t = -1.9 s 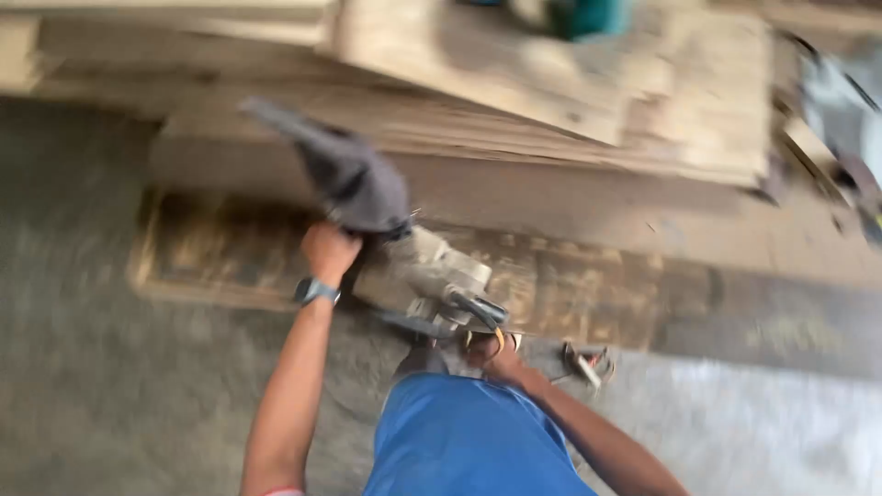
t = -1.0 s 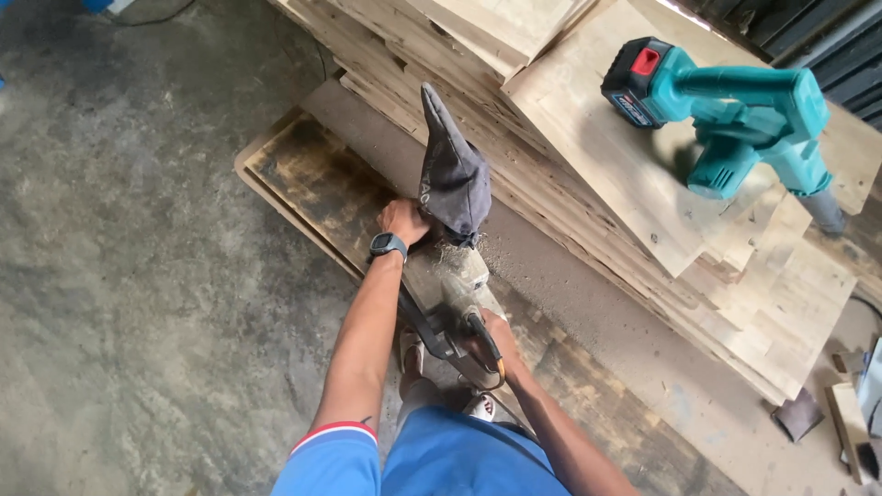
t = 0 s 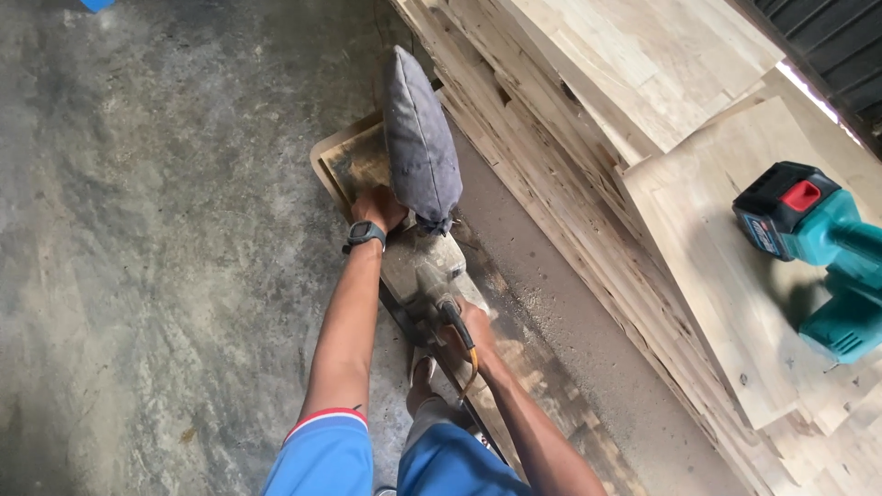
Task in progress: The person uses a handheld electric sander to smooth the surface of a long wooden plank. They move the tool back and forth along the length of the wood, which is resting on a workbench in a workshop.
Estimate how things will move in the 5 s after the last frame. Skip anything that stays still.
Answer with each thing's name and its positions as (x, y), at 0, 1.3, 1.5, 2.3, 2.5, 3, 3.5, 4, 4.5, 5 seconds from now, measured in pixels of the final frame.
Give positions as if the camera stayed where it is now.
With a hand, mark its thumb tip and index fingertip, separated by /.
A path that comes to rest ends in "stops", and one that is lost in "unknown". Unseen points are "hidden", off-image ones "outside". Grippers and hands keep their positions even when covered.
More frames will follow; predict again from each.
belt sander with gray dust bag: (420, 259) (400, 224) (365, 196) (394, 129) (412, 127) (380, 133) (355, 177) (426, 263) (524, 335) (472, 245)
left hand: (406, 199)/(395, 209) (381, 170)/(375, 173) (348, 144)/(337, 144) (374, 74)/(364, 79) (408, 70)/(390, 79) (366, 78)/(354, 89) (332, 121)/(324, 126) (402, 201)/(393, 204) (514, 263)/(499, 264) (460, 191)/(447, 167)
right hand: (448, 331)/(451, 319) (421, 287)/(422, 279) (391, 261)/(396, 250) (407, 188)/(409, 181) (418, 175)/(430, 175) (395, 172)/(399, 173) (383, 236)/(385, 227) (449, 326)/(452, 316) (533, 412)/(536, 404) (485, 289)/(486, 300)

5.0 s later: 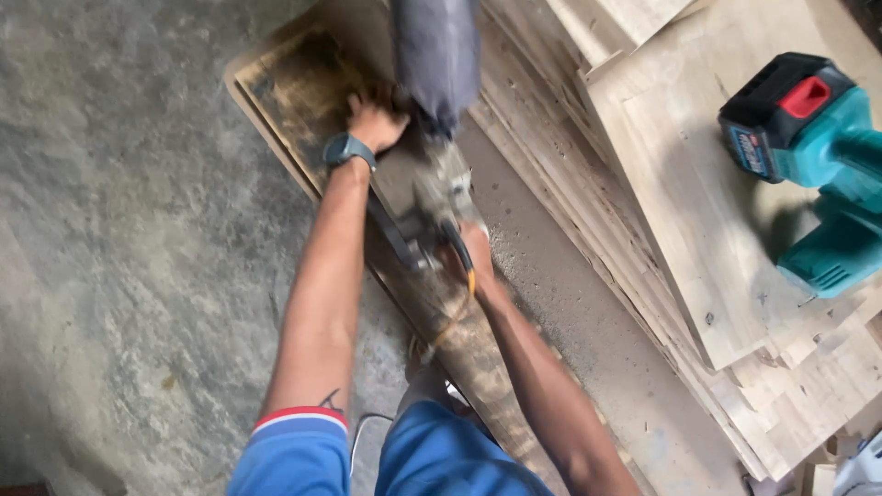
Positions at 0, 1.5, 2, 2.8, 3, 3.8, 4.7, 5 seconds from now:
belt sander with gray dust bag: (425, 179) (522, 402) (444, 339) (500, 281) (492, 288) (413, 334) (532, 332) (515, 356)
left hand: (409, 114)/(392, 83) (499, 344)/(488, 347) (420, 281)/(407, 282) (470, 198)/(453, 205) (459, 203)/(439, 214) (382, 263)/(371, 264) (510, 254)/(496, 260) (489, 267)/(479, 275)
right hand: (439, 229)/(441, 241) (550, 469)/(552, 459) (483, 399)/(479, 380) (525, 358)/(529, 349) (522, 367)/(524, 357) (454, 381)/(446, 371) (552, 399)/(557, 393) (539, 431)/(541, 419)

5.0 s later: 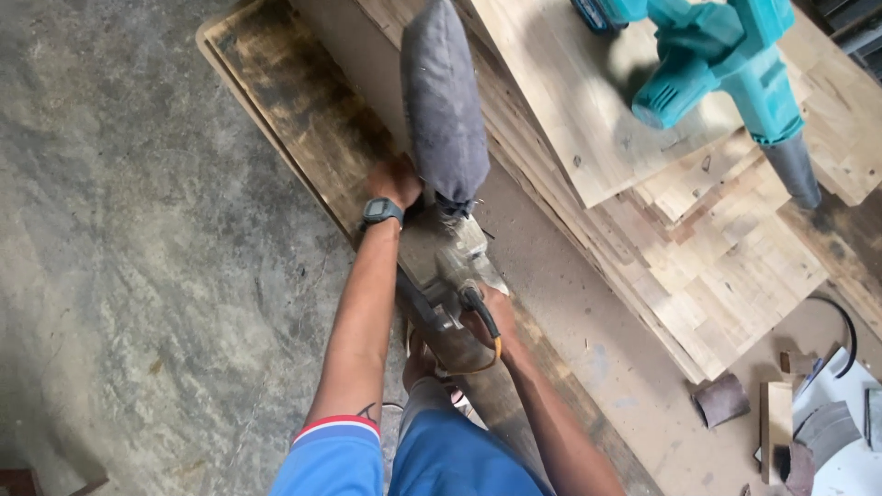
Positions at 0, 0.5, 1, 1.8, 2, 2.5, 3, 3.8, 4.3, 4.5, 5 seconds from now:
belt sander with gray dust bag: (441, 242) (380, 275) (409, 242) (469, 268) (451, 289) (398, 272) (425, 266) (542, 423) (441, 290) (416, 264) (492, 381)
left hand: (409, 154)/(407, 172) (349, 197)/(339, 206) (383, 171)/(371, 176) (442, 191)/(432, 201) (422, 220)/(415, 226) (365, 201)/(359, 209) (395, 210)/(390, 200) (504, 360)/(500, 343) (424, 266)/(405, 249) (395, 237)/(383, 220) (478, 364)/(456, 341)
right hand: (466, 315)/(470, 306) (408, 326)/(410, 320) (437, 312)/(440, 295) (486, 336)/(490, 330) (464, 357)/(467, 342) (422, 339)/(425, 319) (456, 327)/(456, 309) (567, 493)/(572, 484) (462, 340)/(465, 330) (445, 315)/(446, 320) (513, 428)/(509, 413)

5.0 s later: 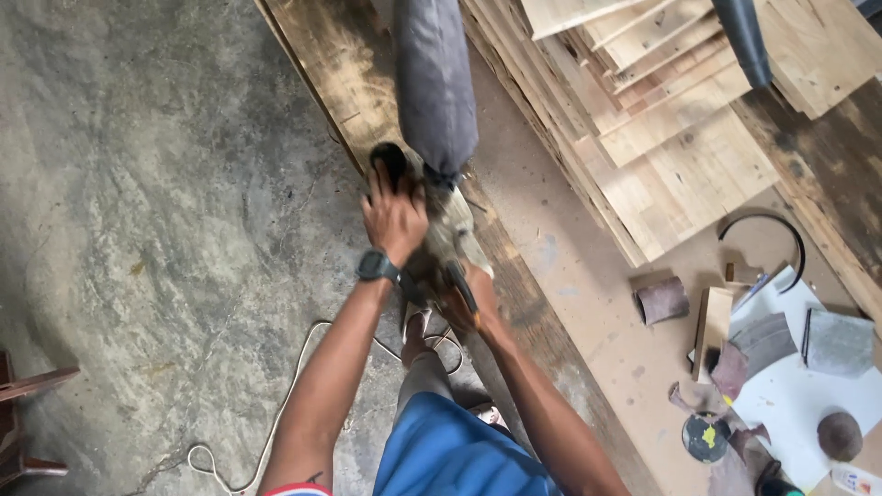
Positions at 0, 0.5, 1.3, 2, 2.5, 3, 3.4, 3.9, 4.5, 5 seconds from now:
belt sander with gray dust bag: (438, 223) (515, 330) (446, 136) (487, 283) (424, 202) (445, 164) (494, 219) (451, 276) (465, 286) (544, 284)
left hand: (421, 185)/(406, 174) (499, 289)/(485, 268) (410, 88)/(416, 67) (476, 217)/(458, 226) (392, 139)/(381, 139) (415, 98)/(404, 101) (468, 146)/(461, 152) (429, 205)/(422, 207) (449, 216)/(440, 217) (534, 205)/(524, 208)
right hand: (455, 279)/(456, 272) (517, 394)/(520, 386) (469, 208)/(478, 201) (519, 347)/(522, 341) (450, 261)/(455, 253) (477, 220)/(477, 218) (513, 287)/(518, 282) (479, 339)/(477, 334) (485, 339)/(483, 337) (545, 361)/(556, 356)

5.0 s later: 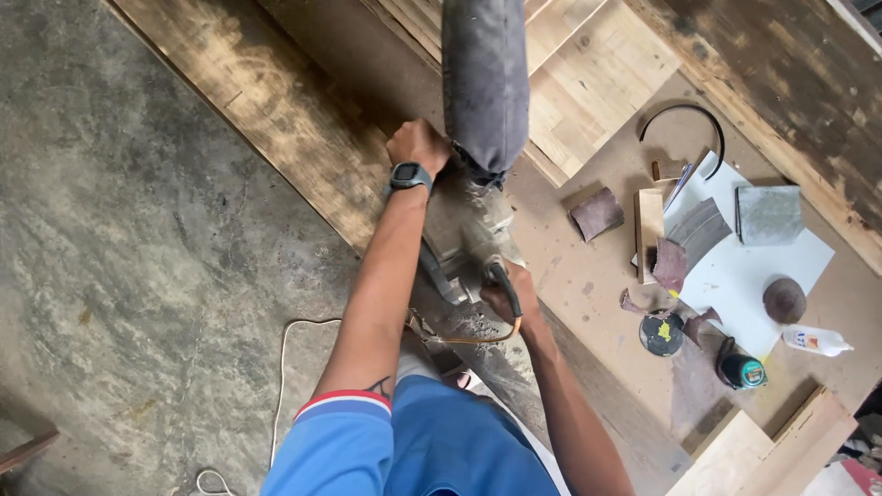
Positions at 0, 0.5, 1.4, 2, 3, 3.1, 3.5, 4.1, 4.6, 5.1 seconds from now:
belt sander with gray dust bag: (466, 218) (443, 253) (445, 272) (515, 265) (425, 292) (427, 290) (491, 329) (589, 422) (536, 383) (458, 309)
left hand: (437, 139)/(430, 145) (403, 182)/(397, 182) (404, 202)/(400, 202) (499, 187)/(477, 193) (387, 221)/(377, 228) (397, 220)/(378, 212) (533, 444)/(544, 437) outside (493, 321)/(484, 298) (403, 245)/(388, 228)
right hand: (484, 292)/(493, 285) (459, 324)/(465, 312) (469, 337)/(471, 325) (522, 340)/(530, 331) (451, 342)/(447, 336) (460, 339)/(453, 333) (521, 389)/(523, 373) (620, 490)/(631, 487) (566, 441)/(571, 442) (501, 371)/(499, 372)

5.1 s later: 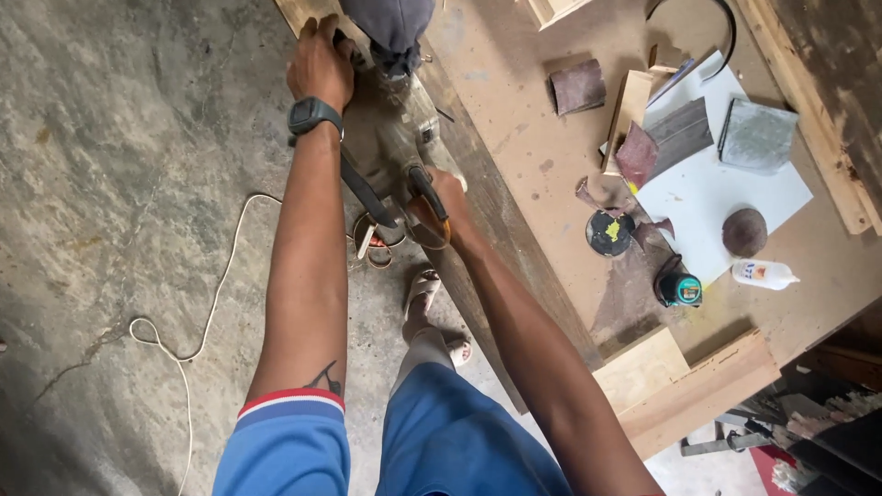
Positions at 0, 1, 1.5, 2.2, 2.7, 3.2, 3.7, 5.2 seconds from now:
belt sander with gray dust bag: (389, 121) (507, 360) (478, 298) (407, 146) (491, 274) (519, 324) (447, 230) (577, 321)
left hand: (346, 39)/(333, 11) (482, 292)/(475, 279) (446, 252)/(442, 216) (357, 445)/(352, 431) (464, 275)/(453, 242) (502, 245)/(496, 254) (415, 145)/(408, 156) (548, 241)/(546, 255)
right hand: (417, 194)/(414, 195) (508, 434)/(516, 420) (484, 355)/(490, 341) (434, 217)/(436, 213) (502, 345)/(509, 334) (520, 398)/(533, 380) (461, 295)/(470, 292) (586, 402)/(595, 397)

